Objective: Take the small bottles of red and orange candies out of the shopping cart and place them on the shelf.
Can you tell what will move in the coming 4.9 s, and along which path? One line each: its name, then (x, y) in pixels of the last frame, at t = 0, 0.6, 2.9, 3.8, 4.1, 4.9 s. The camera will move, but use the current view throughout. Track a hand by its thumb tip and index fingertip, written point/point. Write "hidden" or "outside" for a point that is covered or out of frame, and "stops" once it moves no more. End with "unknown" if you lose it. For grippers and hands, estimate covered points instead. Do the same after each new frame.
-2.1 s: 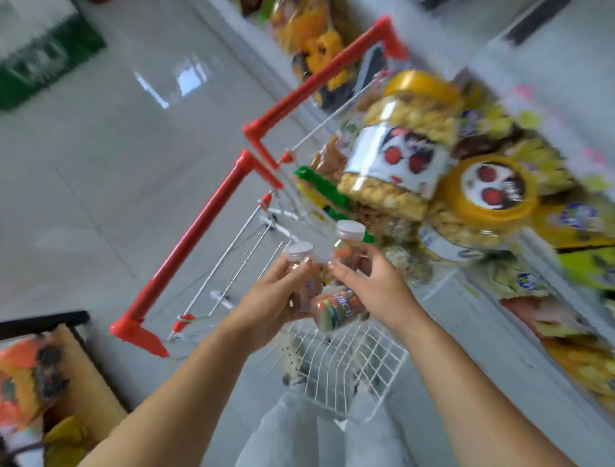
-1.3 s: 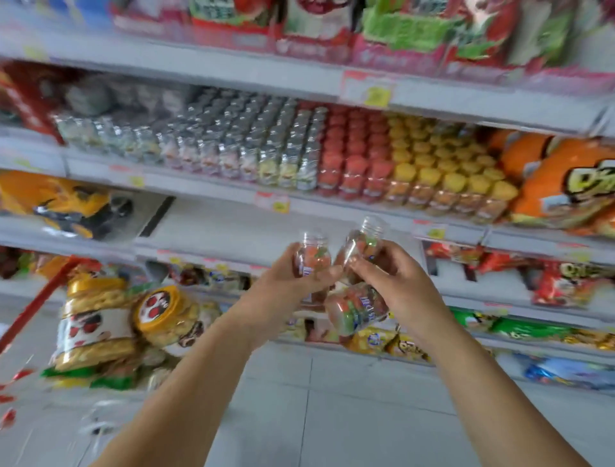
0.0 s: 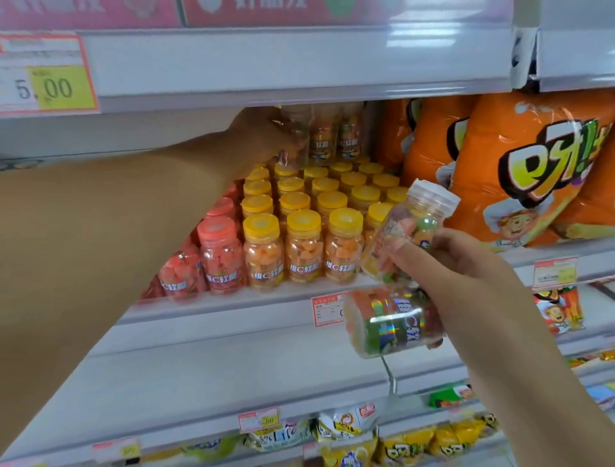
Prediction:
small clear candy bottle: (408, 231) (399, 236) (261, 135) (247, 128) (247, 128) hidden
small clear candy bottle: (394, 321) (383, 323) (368, 285) (343, 263) (330, 203) (272, 145)
left hand: (307, 150)/(298, 130) (304, 159)/(283, 131) (274, 169)/(262, 125) (354, 236)/(355, 179) (332, 239)/(345, 187) (286, 156)/(271, 133)
right hand: (394, 239)/(397, 239) (382, 242)/(386, 243) (391, 220)/(389, 213) (372, 186)/(367, 169) (403, 137)/(386, 150) (422, 230)/(414, 216)

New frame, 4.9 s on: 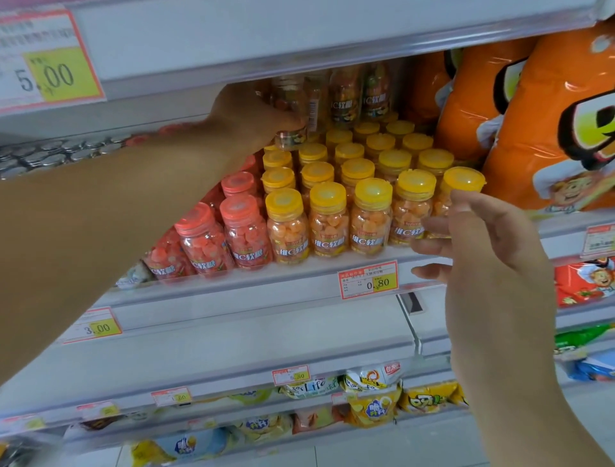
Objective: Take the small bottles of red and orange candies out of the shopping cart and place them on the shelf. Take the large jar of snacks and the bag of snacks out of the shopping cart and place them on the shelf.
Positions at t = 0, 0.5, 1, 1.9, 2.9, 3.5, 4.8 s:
small clear candy bottle: (290, 111) (289, 115) (257, 136) hidden hidden hidden hidden
large yellow-lidded popcorn jar: hidden hidden outside outside outside outside (41, 313)
left hand: (307, 123)/(289, 97) (305, 113)/(267, 91) (134, 262)/(103, 216) outside outside outside (5, 372)/outside
right hand: (461, 205)/(453, 190) (447, 212)/(434, 198) (329, 282)/(311, 266) outside outside outside outside

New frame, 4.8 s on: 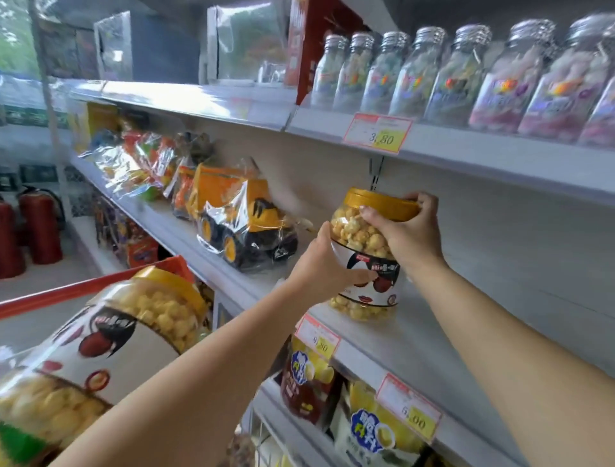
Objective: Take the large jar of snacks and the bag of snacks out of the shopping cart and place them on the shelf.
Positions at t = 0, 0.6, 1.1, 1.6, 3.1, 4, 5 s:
large yellow-lidded popcorn jar: (370, 255) (385, 232) (383, 228) (404, 234) stops
large yellow-lidded popcorn jar: (101, 361) (101, 361) (101, 361) (92, 383) (362, 248) (372, 260) (372, 260)
clear and green bag of brown snacks: outside outside outside outside outside outside (157, 420)
left hand: (376, 271)/(338, 223) (362, 246)/(357, 236) unknown
right hand: (361, 207)/(403, 192) (378, 247)/(422, 216) (372, 240)/(400, 216) (165, 320)/(212, 325) (336, 290)/(389, 239) (332, 344)/(327, 313) (149, 379)/(186, 372)

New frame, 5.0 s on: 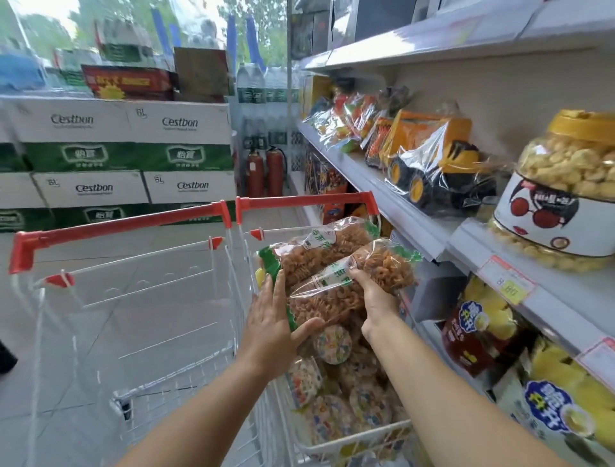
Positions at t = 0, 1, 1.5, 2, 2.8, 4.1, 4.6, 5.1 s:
clear and green bag of brown snacks: (348, 284) (488, 225) outside outside outside stops
clear and green bag of brown snacks: (315, 250) (315, 250) (315, 250) (315, 250) (315, 250) (381, 249) outside outside
left hand: (321, 313)/(280, 267) (434, 297)/(406, 227) outside outside (365, 236)/(359, 211) (356, 310)/(345, 238) outside outside
right hand: (343, 262)/(363, 277) (508, 211)/(519, 202) outside outside (494, 218)/(501, 208) (368, 248)/(388, 243) outside outside

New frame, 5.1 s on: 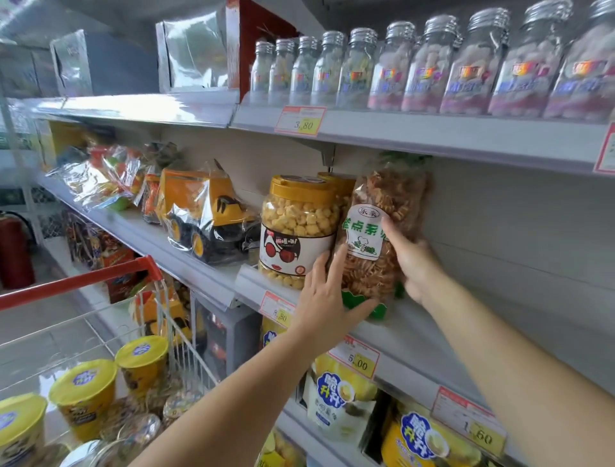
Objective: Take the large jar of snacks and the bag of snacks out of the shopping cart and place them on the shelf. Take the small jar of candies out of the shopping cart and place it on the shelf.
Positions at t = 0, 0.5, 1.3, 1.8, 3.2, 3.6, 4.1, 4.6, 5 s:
clear and green bag of brown snacks: (380, 236) (372, 236) (360, 227) stops
small candy jar with colorful lid: hidden hidden (106, 437) (139, 426) (406, 319) stops
small candy jar with colorful lid: hidden hidden hidden (238, 459) (238, 459) (238, 459) (238, 459) outside outside
left hand: (375, 297)/(342, 240) (361, 299)/(330, 246) (62, 430)/(76, 394) (92, 459)/(112, 414) (216, 398)/(230, 389) (129, 445)/(134, 410) outside/(161, 439) outside outside
right hand: (377, 212)/(381, 229) (380, 230)/(360, 257) (130, 454)/(104, 407) (129, 451)/(152, 396) (300, 374)/(287, 362) outside/(159, 437) outside/(178, 447) outside outside

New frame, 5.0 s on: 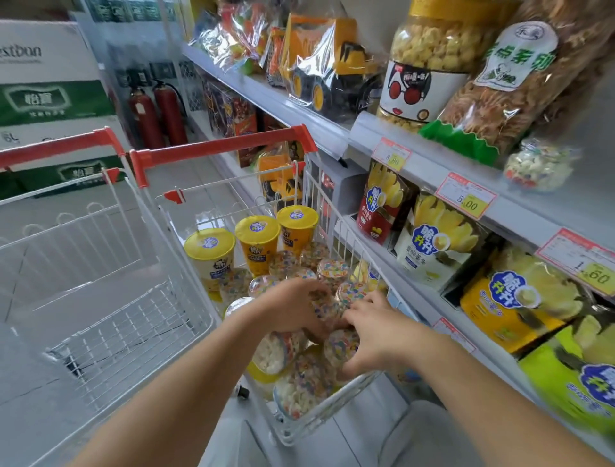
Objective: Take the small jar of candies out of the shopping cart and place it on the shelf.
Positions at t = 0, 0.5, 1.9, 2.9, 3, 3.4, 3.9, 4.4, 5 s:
small candy jar with colorful lid: (323, 308) (306, 268) (510, 152) (487, 139) (492, 140) (515, 146) (534, 151) outside (571, 150)
small candy jar with colorful lid: (341, 349) (331, 340) outside (608, 190) stops
small candy jar with colorful lid: (352, 297) (347, 302) outside outside outside outside outside stops
left hand: (326, 329)/(330, 284) (308, 262)/(308, 244) (584, 121)/(547, 135) (558, 93)/(518, 116) (568, 94)/(528, 118) (600, 99)/(548, 126) outside/(549, 118) outside/(612, 46) (553, 147)/(561, 133)
right hand: (342, 369)/(340, 325) (336, 346)/(343, 317) outside outside outside outside outside outside (551, 122)/(556, 132)

